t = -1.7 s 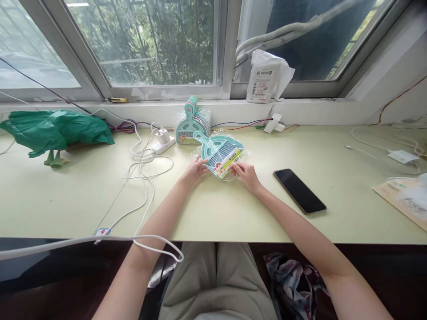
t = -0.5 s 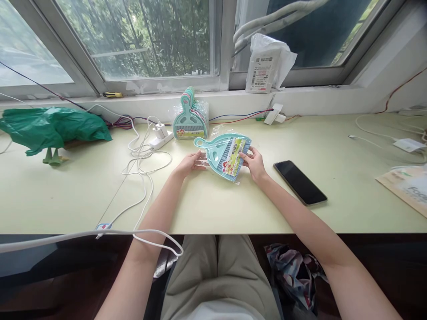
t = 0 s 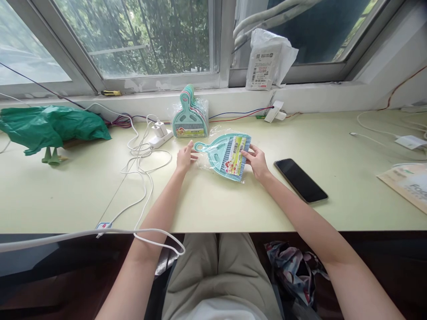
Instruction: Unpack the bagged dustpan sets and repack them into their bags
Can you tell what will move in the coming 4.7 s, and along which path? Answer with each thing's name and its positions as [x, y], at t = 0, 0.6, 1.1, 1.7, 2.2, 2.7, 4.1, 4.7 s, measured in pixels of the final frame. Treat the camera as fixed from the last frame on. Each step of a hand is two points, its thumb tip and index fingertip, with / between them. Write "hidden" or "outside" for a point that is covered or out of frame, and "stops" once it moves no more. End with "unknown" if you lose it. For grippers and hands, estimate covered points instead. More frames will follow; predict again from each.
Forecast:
mint green dustpan: [226, 156] [221, 163] [228, 157] [232, 153] [232, 150] [220, 151] [228, 164] [229, 172]
mint hand brush with blue bristles: [225, 156] [219, 162] [226, 155] [230, 152] [231, 149] [219, 150] [226, 161] [229, 169]
yellow-green label card: [236, 156] [230, 162] [236, 156] [239, 153] [240, 151] [237, 155] [272, 144] [272, 144]
clear plastic bag: [221, 157] [212, 164] [182, 151] [165, 151] [162, 161] stops
left hand: [193, 141]/[198, 146] [200, 146]/[200, 150] [165, 147]/[162, 144] [173, 146]/[171, 137] [210, 149]/[204, 145] [208, 152]/[210, 152] [213, 155]/[217, 158] [221, 158]/[220, 167]
right hand: [240, 151]/[242, 145] [234, 156]/[233, 149] [241, 151]/[242, 146] [244, 150]/[246, 146] [245, 149]/[248, 145] [240, 152]/[238, 153] [250, 149]/[245, 148] [233, 158]/[233, 163]

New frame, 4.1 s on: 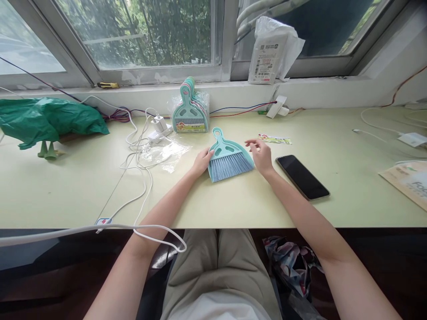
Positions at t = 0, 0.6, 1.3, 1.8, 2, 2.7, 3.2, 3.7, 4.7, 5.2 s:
mint green dustpan: [229, 160] [230, 168] [231, 169] [220, 164] [214, 164] [210, 165] stops
mint hand brush with blue bristles: [227, 157] [230, 165] [232, 163] [278, 141] [252, 160] [250, 164] [250, 164] [250, 164] [248, 165] [253, 168]
left hand: [214, 150]/[217, 154] [222, 153]/[220, 163] [221, 153]/[222, 162] [207, 152]/[205, 159] [200, 153]/[203, 155] [190, 143]/[191, 149] [183, 139]/[185, 145] [186, 140]/[186, 147] [200, 151]/[198, 152] [197, 151]/[195, 155]
right hand: [252, 145]/[246, 144] [234, 154]/[234, 159] [235, 152]/[237, 161] [274, 133]/[265, 139] [250, 147]/[251, 154] [260, 141]/[257, 146] [290, 134]/[290, 140] [282, 135]/[282, 141] [241, 159]/[249, 159] [247, 161]/[253, 162]

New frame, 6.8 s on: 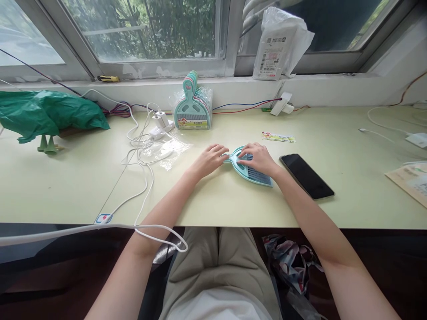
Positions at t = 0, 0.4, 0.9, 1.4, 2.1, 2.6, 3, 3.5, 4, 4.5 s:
mint green dustpan: [251, 165] [250, 166] [251, 165] [249, 165] [244, 157] [229, 145] [217, 140] stops
mint hand brush with blue bristles: [249, 164] [249, 165] [249, 164] [247, 163] [244, 155] [228, 143] [216, 139] stops
yellow-green label card: [279, 138] [279, 138] [279, 138] [279, 138] [279, 138] [279, 139] [246, 149] [239, 154] [234, 157] [237, 166]
left hand: [223, 161]/[229, 158] [223, 162]/[230, 159] [222, 163]/[230, 160] [222, 158]/[230, 156] [238, 160]/[238, 154] [217, 146]/[218, 143] [208, 143]/[208, 140] stops
right hand: [238, 161]/[239, 160] [237, 161]/[238, 160] [238, 161]/[239, 161] [237, 159]/[238, 158] [247, 143]/[248, 146] [261, 145]/[271, 137] [245, 154]/[244, 149] [245, 151]/[250, 143] [244, 151]/[247, 148] [241, 159]/[240, 154]

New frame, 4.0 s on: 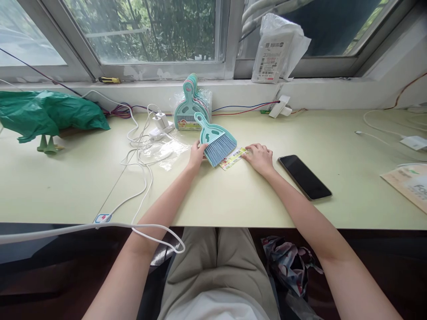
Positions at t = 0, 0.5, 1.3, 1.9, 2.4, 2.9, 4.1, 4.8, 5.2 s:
mint green dustpan: [217, 142] [217, 143] [227, 147] [230, 147] [229, 140] [232, 141] stops
mint hand brush with blue bristles: [216, 140] [216, 141] [226, 144] [228, 144] [227, 138] [230, 139] stops
yellow-green label card: [234, 158] [236, 167] [233, 157] [235, 156] [236, 147] [239, 149] stops
left hand: [207, 145]/[208, 142] [208, 145]/[209, 142] [223, 153]/[219, 144] [223, 157]/[220, 144] [223, 152]/[219, 141] [225, 153]/[221, 143] stops
right hand: [244, 152]/[246, 150] [241, 160]/[239, 155] [241, 153]/[241, 152] [243, 152]/[246, 148] [252, 141]/[257, 140] [242, 147]/[243, 145] [244, 145]/[244, 144] [240, 149]/[240, 148] [240, 149]/[241, 148]

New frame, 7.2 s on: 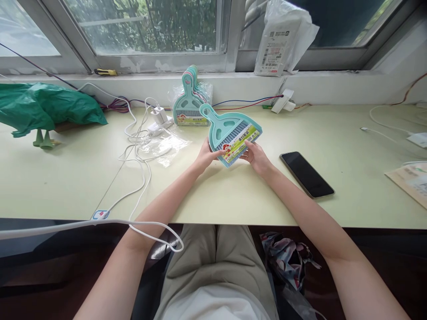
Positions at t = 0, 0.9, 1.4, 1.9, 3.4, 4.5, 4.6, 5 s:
right hand: [245, 140]/[240, 140] [239, 146]/[239, 144] [238, 146]/[239, 144] [238, 146]/[239, 144] [237, 148]/[237, 147] [236, 148]/[237, 149] [236, 148]/[237, 149] [238, 145]/[236, 144]

